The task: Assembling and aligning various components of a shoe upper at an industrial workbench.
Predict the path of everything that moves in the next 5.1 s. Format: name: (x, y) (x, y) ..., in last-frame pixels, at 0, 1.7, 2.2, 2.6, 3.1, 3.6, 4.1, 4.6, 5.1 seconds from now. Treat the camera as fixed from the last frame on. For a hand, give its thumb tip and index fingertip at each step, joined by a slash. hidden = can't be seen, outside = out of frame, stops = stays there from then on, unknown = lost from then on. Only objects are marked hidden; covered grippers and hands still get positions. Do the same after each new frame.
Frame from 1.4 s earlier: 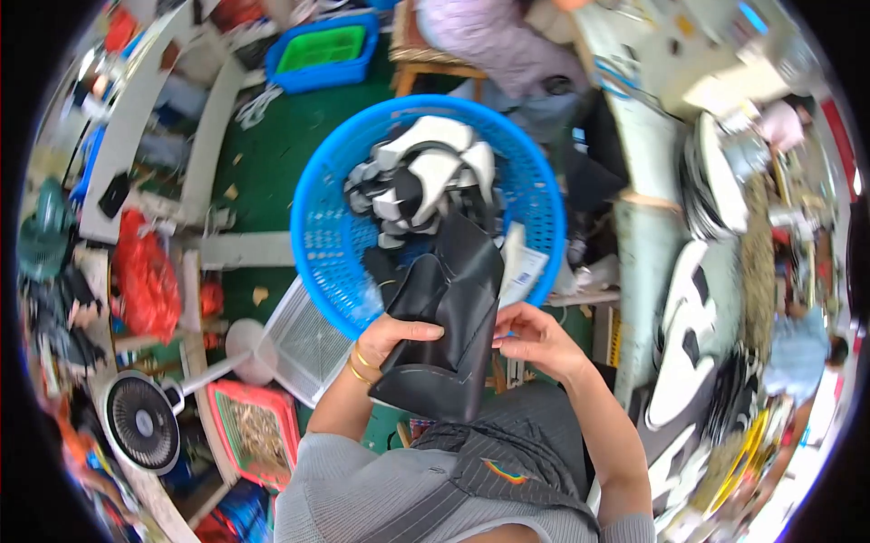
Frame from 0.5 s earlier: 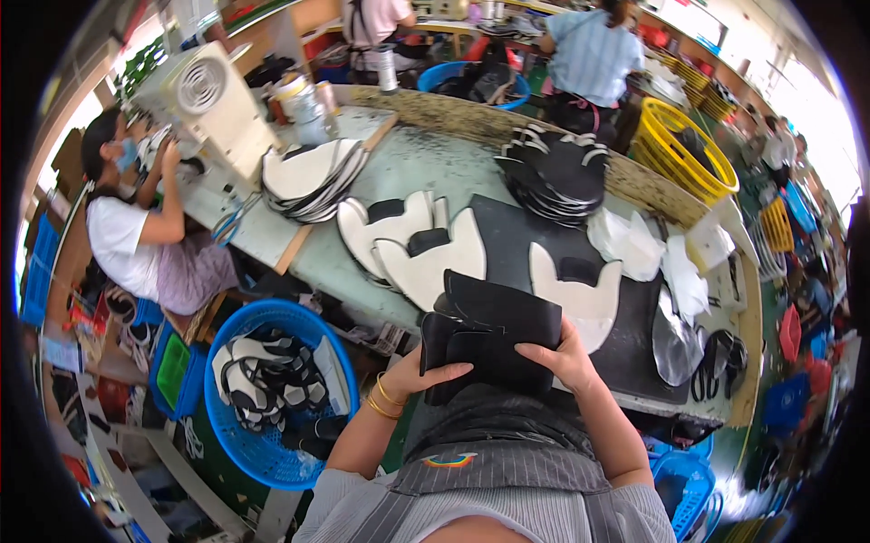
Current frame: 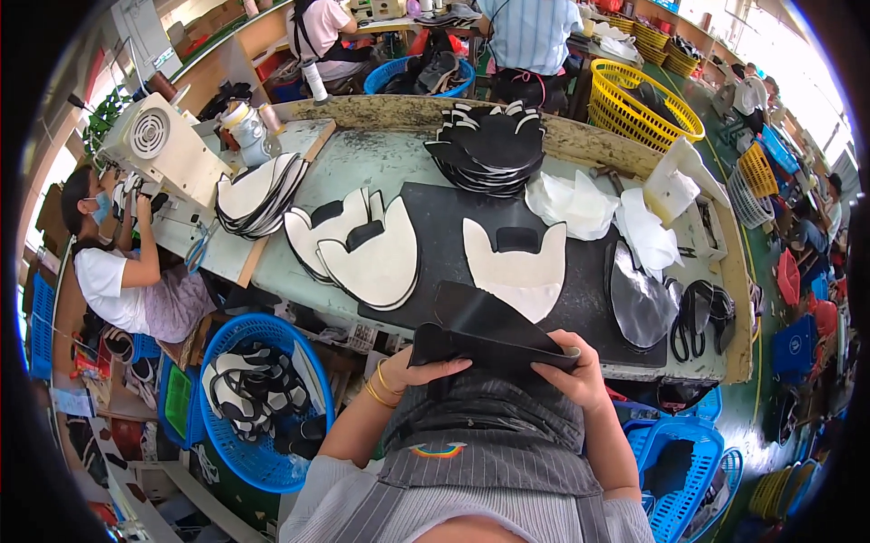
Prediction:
small bunch of black-and-white shoe uppers: (489, 337) (512, 337) (382, 123) (389, 167) stops
white half-moon toe reinforcement: hidden hidden hidden hidden hidden hidden (646, 245) (541, 289) (513, 319)
left hand: (461, 370)/(470, 343) (466, 316)/(489, 315) (407, 307)/(404, 285) (419, 305)/(413, 286) (411, 307)/(407, 286) (525, 361)/(536, 321) (560, 309)/(559, 289) (522, 255)/(528, 255) (487, 311)/(484, 295)
right hand: (535, 369)/(538, 341) (551, 349)/(549, 318) (397, 159)/(388, 154) (409, 192)/(409, 193) (476, 204)/(475, 193) (596, 328)/(597, 322) (643, 234)/(639, 221) (570, 305)/(559, 289) (533, 318)/(537, 308)

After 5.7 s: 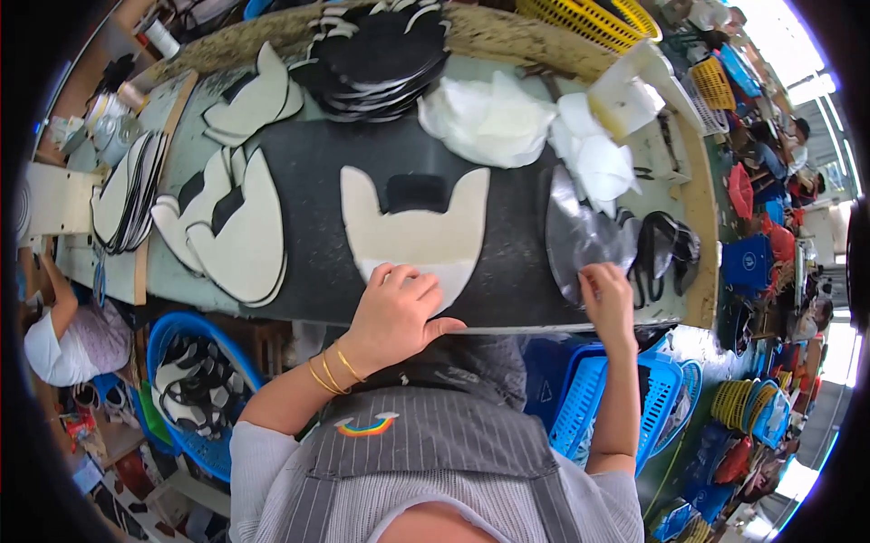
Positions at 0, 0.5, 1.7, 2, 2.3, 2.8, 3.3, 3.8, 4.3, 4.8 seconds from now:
white half-moon toe reinforcement: (428, 285) (416, 298) stops
black fabric lining piece: (587, 242) (600, 238) (403, 245) (412, 264) (403, 276) (461, 262) (470, 349) (473, 352) (427, 285) (416, 251)
clear backing film: hidden hidden hidden (465, 267) (476, 272) (456, 257) (549, 374) hidden hidden hidden
left hand: (454, 327)/(440, 294) (566, 301)/(561, 282) (392, 258)/(408, 247) (407, 262)/(420, 254) (431, 285)/(432, 270) (441, 266)/(449, 276) (474, 288)/(466, 283) (409, 420)/(411, 402) (380, 257)/(386, 249) (373, 230)/(363, 208)
right hand: (585, 277)/(588, 271) (591, 259)/(586, 257) (427, 291)/(413, 247) (453, 273)/(455, 256) (487, 275)/(486, 264) (459, 293)/(464, 290) (574, 385)/(575, 391) (540, 317)/(492, 274) (486, 277)/(477, 262) (463, 241)/(465, 227)

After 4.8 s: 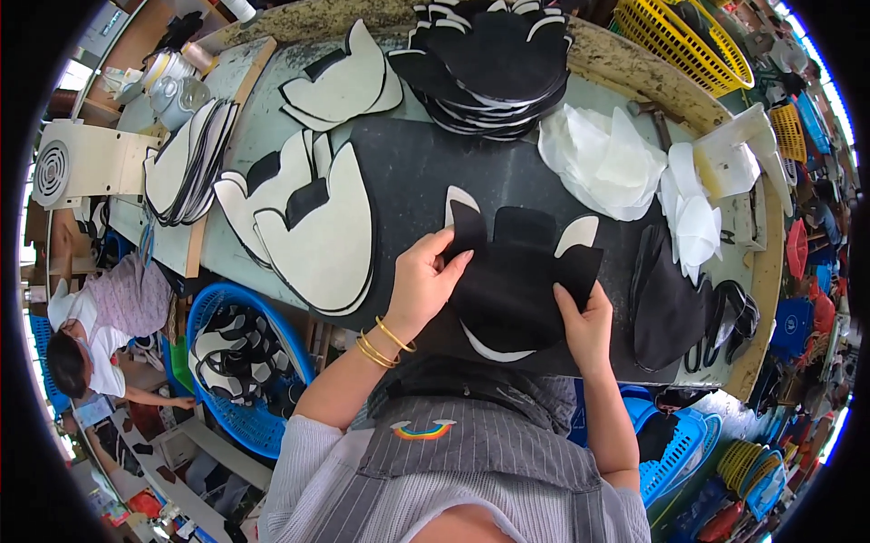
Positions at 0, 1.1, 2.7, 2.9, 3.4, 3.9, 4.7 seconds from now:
black fabric lining piece: (514, 292) (516, 295) (584, 311) stops
white U-shaped shoe upper: (322, 244) (322, 244) (322, 244) (322, 244) (321, 245) (277, 210) (500, 288)
left hand: (469, 257)/(462, 231) (498, 358)/(514, 325) (478, 292)/(481, 234) (480, 296)/(479, 236) (363, 299)/(344, 268) (245, 241)/(250, 249) (493, 389)/(509, 339)
right hand: (557, 286)/(561, 270) (582, 268)/(587, 263) (490, 420)/(468, 373) (507, 361)/(504, 293) (420, 310)/(418, 278) (345, 298)/(351, 273) (626, 190)/(627, 179)

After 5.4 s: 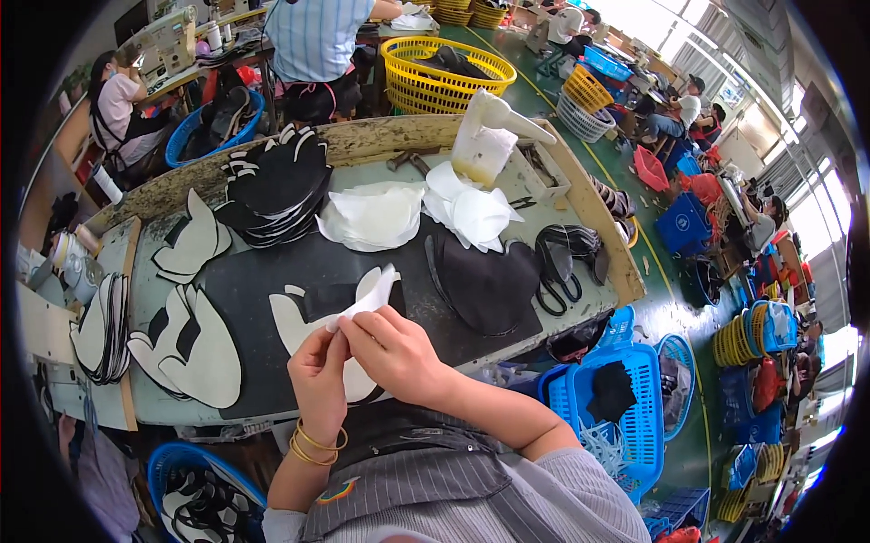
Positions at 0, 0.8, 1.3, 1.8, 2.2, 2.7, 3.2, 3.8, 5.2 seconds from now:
thin translucent white adhesive sheet: (364, 300) (337, 336) (365, 383) (390, 437) (349, 373) (364, 369) (355, 372) hidden hidden
clear backing film: hidden (365, 341) (407, 372) hidden hidden hidden hidden hidden hidden
white half-moon toe reinforcement: hidden hidden hidden hidden hidden hidden (489, 222) (472, 220) (336, 371)
left hand: (340, 334)/(345, 321) (361, 349)/(364, 339) (365, 385)/(350, 401) (389, 420)/(377, 405) (322, 374)/(317, 367) (373, 415)/(357, 372) (393, 420)/(374, 379) (465, 277)/(459, 250) (363, 407)/(360, 379)
right hand: (359, 349)/(343, 321) (377, 344)/(379, 335) (417, 353)/(428, 351) (407, 424)/(402, 415) (375, 361)/(372, 353) (375, 367)/(380, 356) (504, 223)/(490, 188) (482, 227)/(477, 227) (414, 334)/(419, 316)

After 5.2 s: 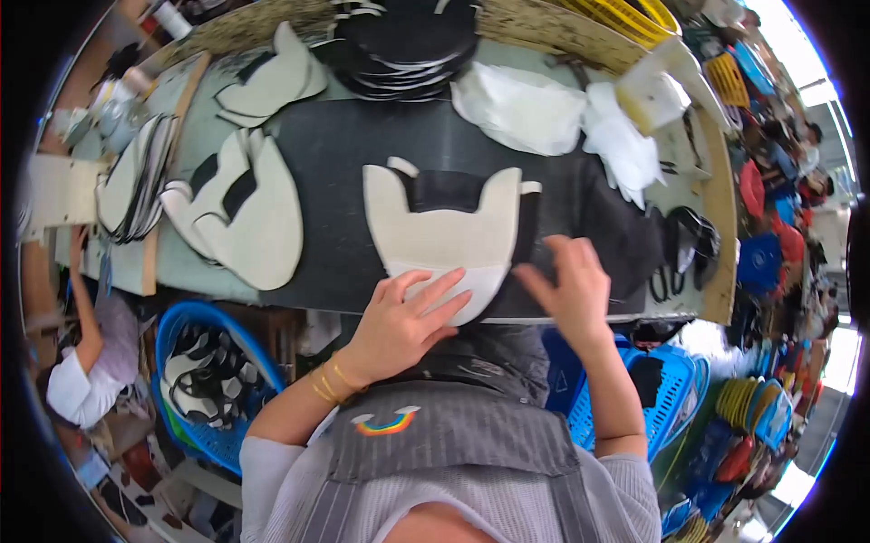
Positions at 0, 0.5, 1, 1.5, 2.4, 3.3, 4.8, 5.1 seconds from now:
black fabric lining piece: (620, 238) (626, 244) (629, 235) (464, 232) (474, 294) (499, 321) (459, 259) (445, 247)
clear backing film: hidden hidden hidden (511, 247) (575, 290) hidden hidden hidden
left hand: (448, 330)/(460, 299) (573, 317)/(576, 296) (576, 228)/(587, 225) (509, 277)/(517, 260) (522, 310)/(500, 311) (558, 399)/(578, 378) (403, 238)/(387, 206) (484, 311)/(472, 254)
right hand: (537, 265)/(553, 247) (603, 299)/(610, 287) (613, 273)/(639, 253) (534, 287)/(532, 261) (600, 249)/(597, 260) (617, 369)/(567, 356) (503, 239)/(505, 232) (495, 217)/(499, 222)

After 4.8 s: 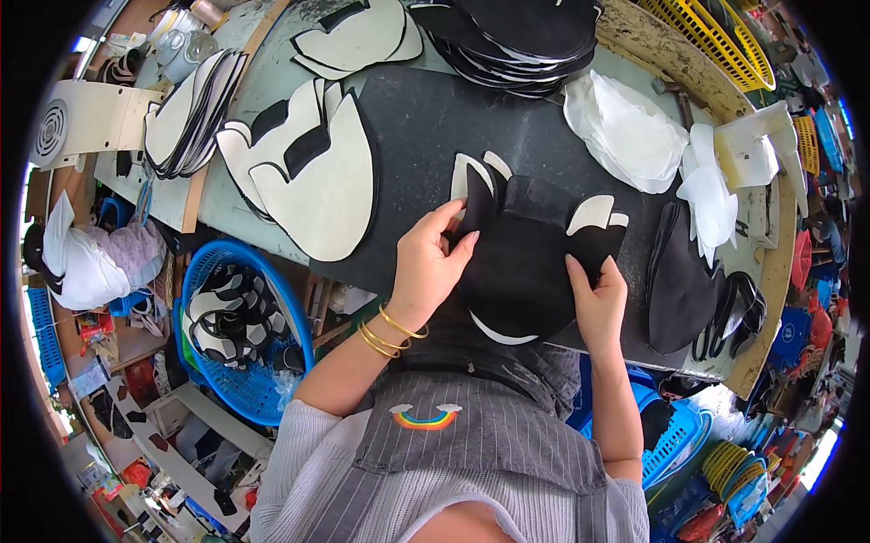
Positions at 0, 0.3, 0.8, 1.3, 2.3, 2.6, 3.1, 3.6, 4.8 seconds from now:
white U-shaped shoe upper: (617, 228) (617, 228) (617, 228) (617, 228) (617, 228) (634, 132) hidden hidden hidden
black fabric lining piece: (616, 259) (616, 259) (616, 259) (616, 259) (628, 172) (630, 141) hidden hidden hidden
white U-shaped shoe upper: (525, 251) (525, 251) (525, 251) (525, 251) (525, 251) (621, 129) (522, 19) stops
black fabric lining piece: (525, 271) (515, 258) (520, 262) (524, 266) (530, 266) (622, 128) (522, 26) stops
white U-shaped shoe upper: (321, 193) (321, 193) (321, 193) (321, 193) (321, 193) (315, 194) (282, 191) (494, 241) (485, 248)
left hand: (473, 238)/(463, 201) (539, 331)/(543, 274) (508, 341)/(535, 313) (510, 325)/(523, 285) (484, 264)/(497, 212) (373, 239)/(346, 208) (282, 214)/(272, 192) (538, 290)/(532, 263) (587, 108)/(573, 96)
right hand: (571, 260)/(574, 252) (572, 239)/(572, 244) (596, 244)/(599, 243) (538, 325)/(534, 295) (535, 338)/(509, 285) (691, 224)/(695, 169) (377, 214)/(366, 189) (629, 132)/(643, 129) (620, 119)/(623, 122)

